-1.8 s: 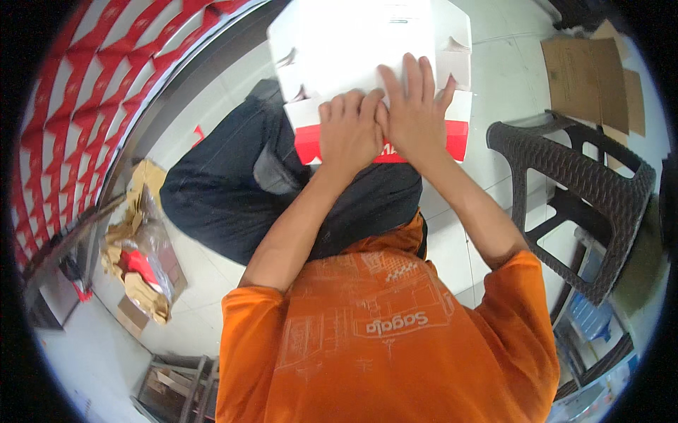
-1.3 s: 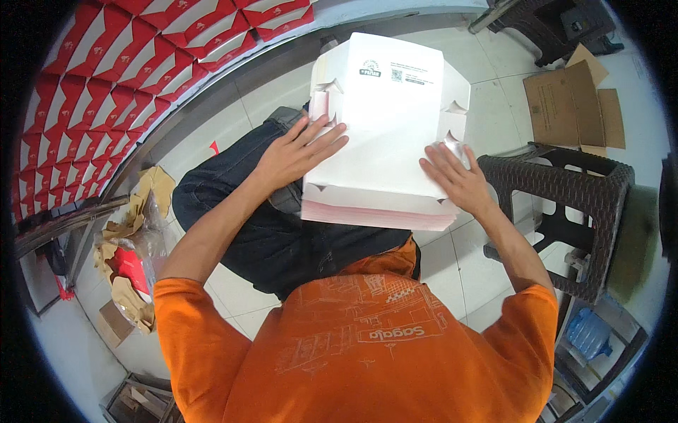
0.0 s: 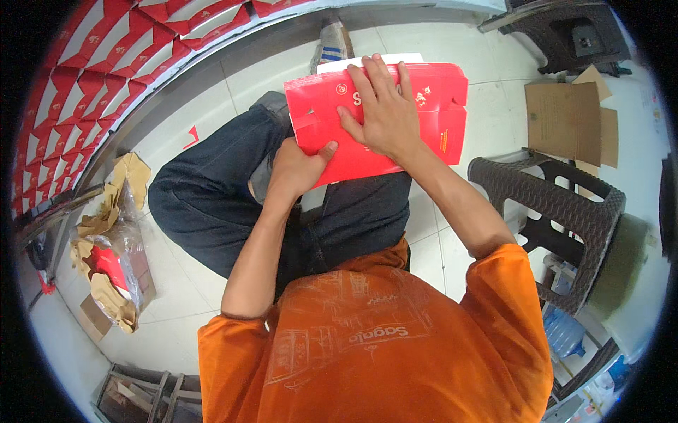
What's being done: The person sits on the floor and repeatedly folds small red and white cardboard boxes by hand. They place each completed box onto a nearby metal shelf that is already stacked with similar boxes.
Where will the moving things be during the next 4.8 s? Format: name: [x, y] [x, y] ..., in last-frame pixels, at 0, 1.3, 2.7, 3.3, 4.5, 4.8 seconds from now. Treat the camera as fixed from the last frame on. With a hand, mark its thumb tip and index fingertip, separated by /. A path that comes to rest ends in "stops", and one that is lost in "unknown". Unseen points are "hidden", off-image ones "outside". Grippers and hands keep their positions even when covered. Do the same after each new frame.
stack of flat cardboard box blanks: [376, 122] [343, 209] [352, 159] [270, 179] [352, 146] [343, 160]
left hand: [333, 146]/[325, 143] [337, 170]/[336, 172] [341, 145]/[296, 117] [230, 183]/[199, 171] [325, 100]/[294, 76] [261, 163]/[281, 157]
right hand: [342, 108]/[350, 67] [377, 184]/[362, 145] [402, 135]/[418, 129] [328, 148]/[334, 122] [366, 109]/[415, 85] [430, 171]/[419, 149]

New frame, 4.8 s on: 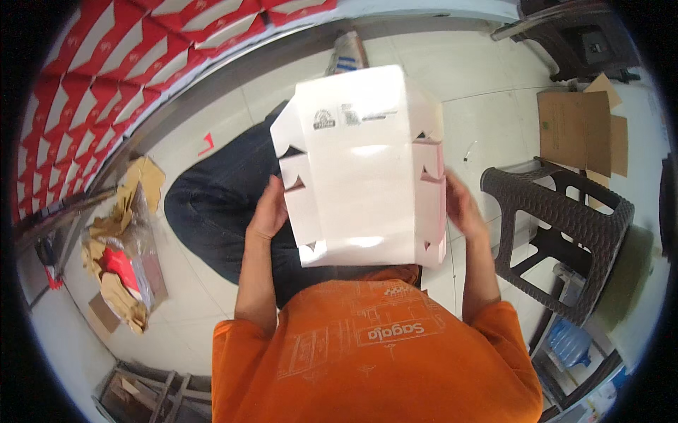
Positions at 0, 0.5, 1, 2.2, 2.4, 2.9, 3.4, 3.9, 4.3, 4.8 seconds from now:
stack of flat cardboard box blanks: [360, 174] [284, 177] [282, 185] [236, 155] stops
red and white cardboard box: hidden hidden [251, 217] [211, 202] [209, 207] [262, 249] [235, 252] [234, 254] [229, 212] [240, 267]
left hand: [277, 175]/[297, 168] [287, 204]/[258, 199] [361, 195]/[315, 170] [342, 186]/[309, 153] [369, 224]/[346, 169] [283, 259]/[275, 271] [314, 288]/[311, 259] [310, 270]/[314, 258] [232, 226]/[234, 202] [294, 227]/[290, 203]
right hand: [445, 186]/[435, 163] [322, 207]/[353, 169] [350, 236]/[352, 185] [380, 204]/[380, 199] [362, 210]/[382, 192] [323, 253]/[315, 209] [325, 270]/[300, 221] [329, 265]/[323, 253] [309, 260]/[303, 230] [323, 232]/[313, 204]

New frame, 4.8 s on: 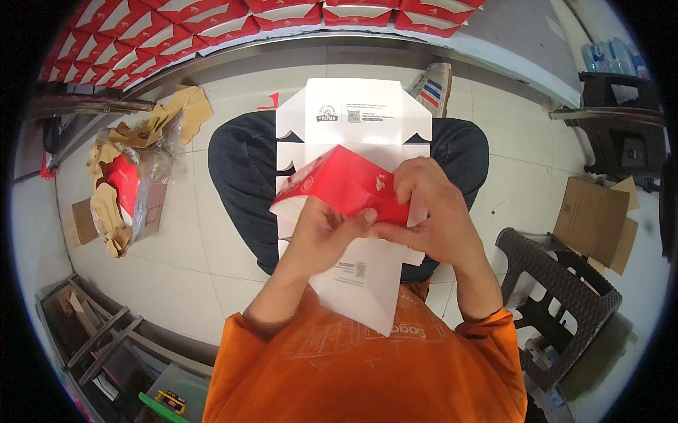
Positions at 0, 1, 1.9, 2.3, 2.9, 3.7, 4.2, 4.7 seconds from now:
red and white cardboard box: [350, 211] [350, 230] [183, 158] hidden hidden hidden hidden hidden
red and white cardboard box: hidden hidden hidden [360, 160] [353, 175] [378, 126] [355, 180] [353, 198]
left hand: [368, 204]/[370, 182] [352, 261]/[364, 169] [283, 143]/[297, 106] [431, 191]/[408, 154] [366, 170]/[378, 180] [427, 238]/[428, 203] [358, 223]/[351, 220] [374, 260]/[383, 237]
right hand: [387, 220]/[390, 191] [382, 211]/[377, 176] [319, 284]/[268, 247] unknown

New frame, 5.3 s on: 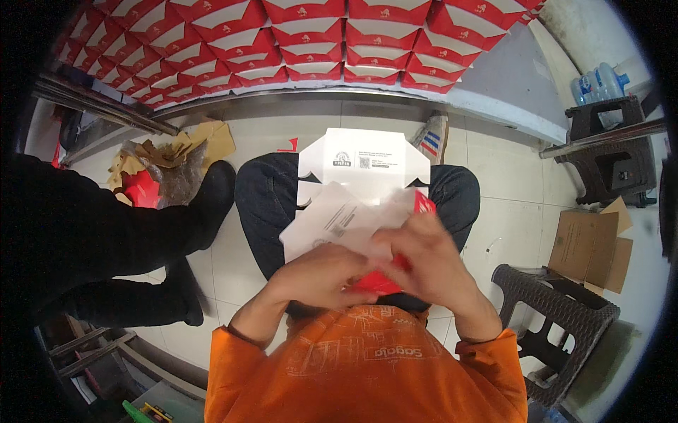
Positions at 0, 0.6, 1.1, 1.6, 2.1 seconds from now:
red and white cardboard box: [355, 235] [360, 224] [379, 201] [348, 202] [365, 240]
left hand: [365, 283]/[371, 277] [357, 213]/[361, 196] [402, 209]/[397, 185] [332, 281]/[303, 179] [361, 258]/[366, 175]
right hand: [383, 269]/[388, 254] [388, 254]/[392, 234] [423, 228]/[419, 186] [415, 218]/[413, 204] [381, 250]/[383, 197]

